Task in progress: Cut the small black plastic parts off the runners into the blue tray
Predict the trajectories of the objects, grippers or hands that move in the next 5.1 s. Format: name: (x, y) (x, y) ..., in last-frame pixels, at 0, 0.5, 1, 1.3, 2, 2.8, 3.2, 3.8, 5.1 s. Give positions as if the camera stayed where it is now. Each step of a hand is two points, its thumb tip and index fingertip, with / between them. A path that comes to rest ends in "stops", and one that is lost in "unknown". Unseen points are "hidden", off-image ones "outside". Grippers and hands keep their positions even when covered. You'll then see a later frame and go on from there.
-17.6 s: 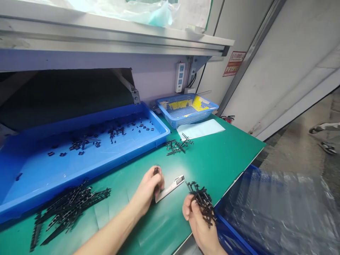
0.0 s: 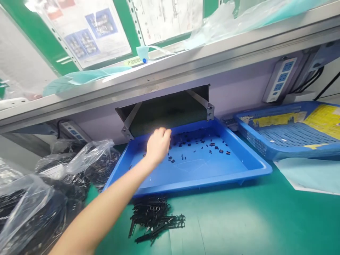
left hand: (167, 138)/(168, 134) (178, 112)/(177, 109) outside outside outside (145, 243)/(137, 219) outside/(128, 242) (147, 148)/(145, 145) (174, 140)/(175, 137)

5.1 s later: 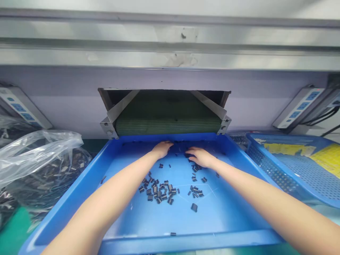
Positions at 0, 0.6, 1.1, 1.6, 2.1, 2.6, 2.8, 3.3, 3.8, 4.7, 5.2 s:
handful of small black plastic parts: hidden (211, 155) (211, 154) (214, 155) (214, 153) (208, 159) (216, 154) (209, 172) (208, 172) hidden hidden
handful of small black plastic parts: hidden (188, 154) (186, 153) (195, 160) (195, 155) (193, 167) (195, 170) (194, 170) (187, 167) hidden hidden
left hand: (173, 149)/(174, 145) (193, 159)/(192, 156) (195, 156)/(193, 154) (201, 161)/(198, 159) (201, 152)/(199, 160) (199, 167)/(198, 168) (201, 171)/(199, 172) (202, 173)/(197, 174) (200, 165)/(194, 176) (180, 199)/(172, 192) unknown
right hand: (187, 157)/(184, 153) (203, 159)/(201, 156) (204, 151)/(202, 150) (205, 148)/(203, 148) (204, 151)/(202, 150) (200, 160)/(199, 159) (203, 158)/(201, 156) (202, 177)/(203, 178) (200, 176)/(204, 178) unknown

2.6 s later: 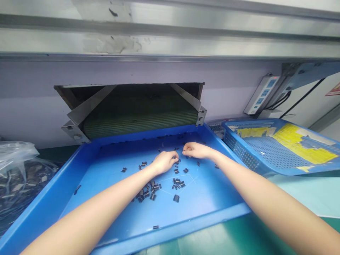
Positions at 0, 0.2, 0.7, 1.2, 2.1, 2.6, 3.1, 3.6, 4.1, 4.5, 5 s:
handful of small black plastic parts: (188, 151) (194, 145) (189, 163) (188, 163) hidden hidden (177, 184) (174, 184) (211, 145) (217, 165) (177, 163)
handful of small black plastic parts: (173, 161) (176, 163) (173, 164) (167, 162) hidden hidden (120, 159) (148, 186) (139, 174) (136, 162) (139, 173)
left hand: (179, 159)/(178, 161) (181, 164)/(180, 164) (181, 165)/(176, 167) (179, 158)/(173, 169) (160, 194)/(150, 189) unknown
right hand: (180, 153)/(180, 152) (182, 150)/(181, 149) (182, 169)/(184, 169) (181, 168)/(185, 169) unknown

